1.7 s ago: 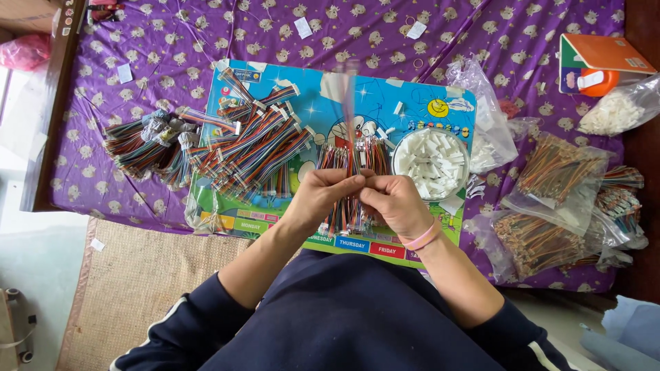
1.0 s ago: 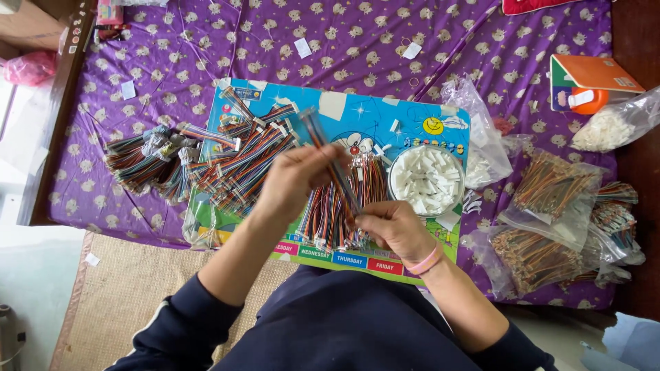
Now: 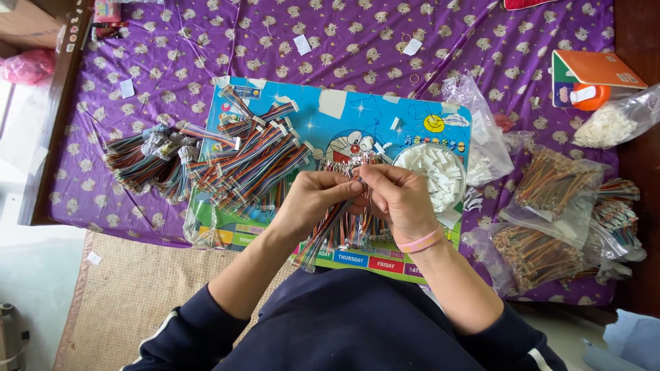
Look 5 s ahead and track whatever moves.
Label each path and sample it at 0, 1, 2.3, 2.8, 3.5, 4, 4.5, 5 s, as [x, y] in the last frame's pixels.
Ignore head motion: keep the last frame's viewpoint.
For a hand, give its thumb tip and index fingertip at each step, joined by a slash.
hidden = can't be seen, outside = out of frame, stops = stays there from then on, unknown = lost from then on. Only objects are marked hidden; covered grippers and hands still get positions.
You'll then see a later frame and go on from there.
left hand: [364, 185]/[363, 193] [360, 198]/[363, 201] [366, 226]/[372, 228] [368, 229]/[373, 229] [357, 227]/[360, 229] [360, 225]/[362, 226] [359, 227]/[359, 229] [356, 227]/[361, 232]
right hand: [362, 171]/[356, 172] [359, 192]/[354, 193] [372, 212]/[363, 203] [377, 213]/[366, 202] [379, 217]/[370, 203] [377, 218]/[369, 209] [373, 221]/[369, 214] [371, 222]/[367, 215]

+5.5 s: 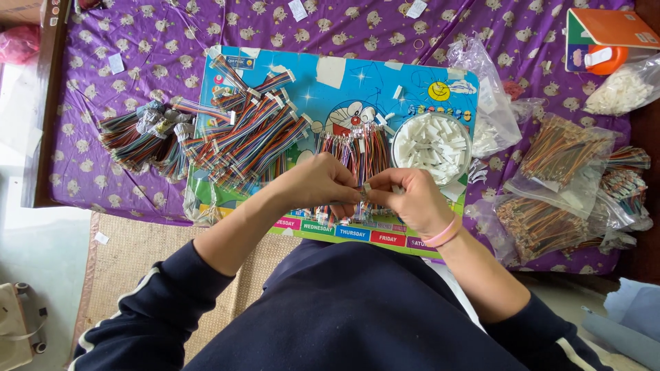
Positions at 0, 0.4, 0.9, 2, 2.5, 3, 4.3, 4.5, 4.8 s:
multicolored wire harness: [322, 194] [323, 189] [321, 187] [321, 185] [307, 185] [301, 171] [353, 130] [364, 129] [367, 120]
small white connector housing: [367, 188] [367, 182] [364, 186] [366, 182] [365, 178] [366, 172] hidden hidden hidden
left hand: [359, 198]/[362, 206] [362, 191]/[362, 202] [354, 187]/[357, 197] [353, 188]/[348, 194] [356, 181]/[350, 185] [359, 183]/[348, 184] [357, 167]/[347, 168] [361, 165]/[359, 164] [364, 166]/[374, 166]
right hand: [365, 188]/[363, 184] [370, 192]/[368, 181] [362, 192]/[362, 186] [365, 191]/[367, 184] [363, 184]/[364, 178] [366, 180]/[365, 176] [350, 186]/[345, 193] [361, 183]/[351, 184] [361, 180]/[355, 177]

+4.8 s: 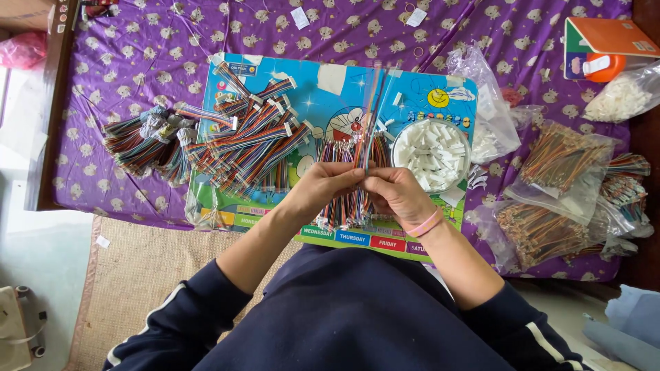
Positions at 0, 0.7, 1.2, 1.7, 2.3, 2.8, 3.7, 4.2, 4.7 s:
multicolored wire harness: [367, 126] [352, 120] [350, 127] [354, 141] [343, 194] [342, 207] [335, 208] [334, 217] [327, 214]
left hand: [364, 171]/[374, 171] [363, 165]/[369, 171] [376, 169]/[382, 177] [365, 149]/[374, 152] [377, 160]/[377, 166] [377, 163]/[365, 183] [371, 169]/[367, 179] [372, 167]/[372, 178] [366, 169]/[370, 179]
right hand: [361, 185]/[355, 182] [364, 183]/[365, 193] [369, 186]/[376, 198] [371, 195]/[372, 206] [353, 133]/[353, 152] [363, 137]/[364, 150] [362, 140]/[365, 157] [353, 139]/[353, 155] [351, 137]/[348, 153]

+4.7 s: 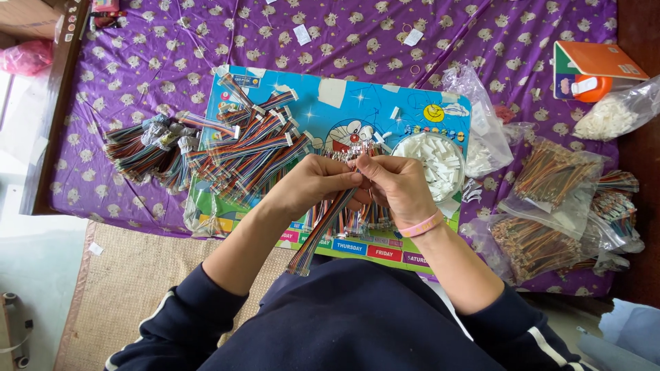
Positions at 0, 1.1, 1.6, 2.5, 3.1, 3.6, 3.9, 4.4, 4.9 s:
multicolored wire harness: [326, 222] [325, 206] [324, 211] [320, 219] [317, 219] [313, 211] [311, 208] stops
left hand: [364, 178]/[367, 188] [361, 171]/[364, 172] [364, 181]/[366, 178] [361, 196]/[365, 196] [361, 210]/[364, 208] [356, 208]/[360, 207] [353, 208]/[357, 208] [353, 206]/[356, 207] [355, 203]/[355, 210]
right hand: [350, 148]/[347, 163] [383, 150]/[359, 160] [363, 161]/[358, 162] [367, 179]/[361, 172] [370, 195]/[361, 188] [371, 193]/[363, 187] [370, 195]/[362, 186] [365, 197]/[361, 190] [362, 196]/[362, 191]

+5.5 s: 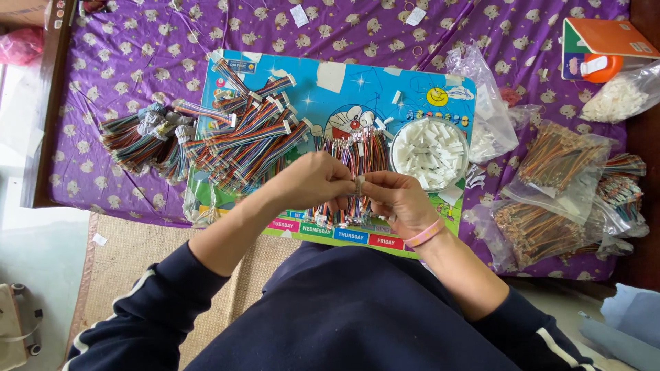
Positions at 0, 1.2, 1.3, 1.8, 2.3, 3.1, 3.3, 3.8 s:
multicolored wire harness: [318, 190] [308, 212] [307, 210] [353, 146] [370, 143] [356, 210] [359, 223] [351, 228]
small white connector housing: [361, 182] [390, 159] [392, 157] hidden hidden hidden hidden hidden
left hand: [355, 185]/[353, 201] [359, 192]/[360, 204] [354, 172]/[360, 183] [362, 109]/[369, 111] [370, 173]/[377, 181] [397, 174]/[396, 183] [402, 184]/[402, 194] [396, 188]/[398, 192]
right hand: [361, 188]/[359, 181] [376, 166]/[370, 161] [391, 159]/[384, 150] [356, 188]/[350, 191] [350, 198]/[361, 211] [397, 159]/[390, 164] [396, 157]/[390, 164] [385, 166]/[381, 165]

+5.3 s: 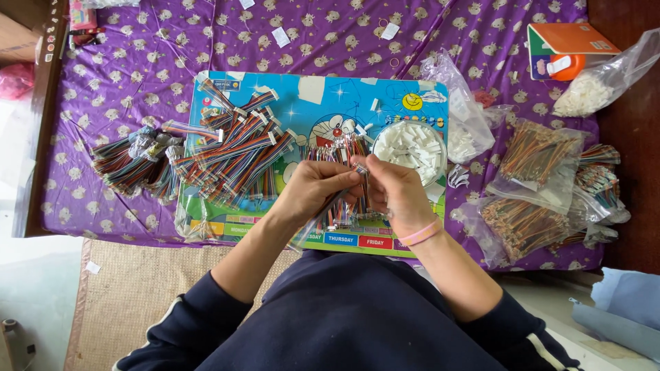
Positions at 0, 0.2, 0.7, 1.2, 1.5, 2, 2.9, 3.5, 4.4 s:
multicolored wire harness: [325, 208] [319, 210] [319, 217] [318, 220] [316, 217] [312, 215] [310, 220] [316, 216] [318, 209]
small white connector housing: hidden hidden [379, 178] [363, 195] [368, 194] [366, 196] [362, 199] stops
left hand: [358, 176]/[362, 180] [357, 184]/[359, 185] [361, 199]/[363, 201] [361, 211]/[363, 212] [356, 212]/[360, 213] [354, 211]/[358, 212] [355, 215]/[354, 218] [358, 209]/[360, 221] [340, 192]/[341, 200]
right hand: [369, 160]/[354, 161] [377, 175]/[360, 158] [380, 177]/[360, 167] [369, 204]/[361, 199] [377, 201]/[366, 193] [374, 202]/[364, 194] [368, 206]/[363, 199] [359, 207]/[358, 201] [358, 207]/[357, 202]

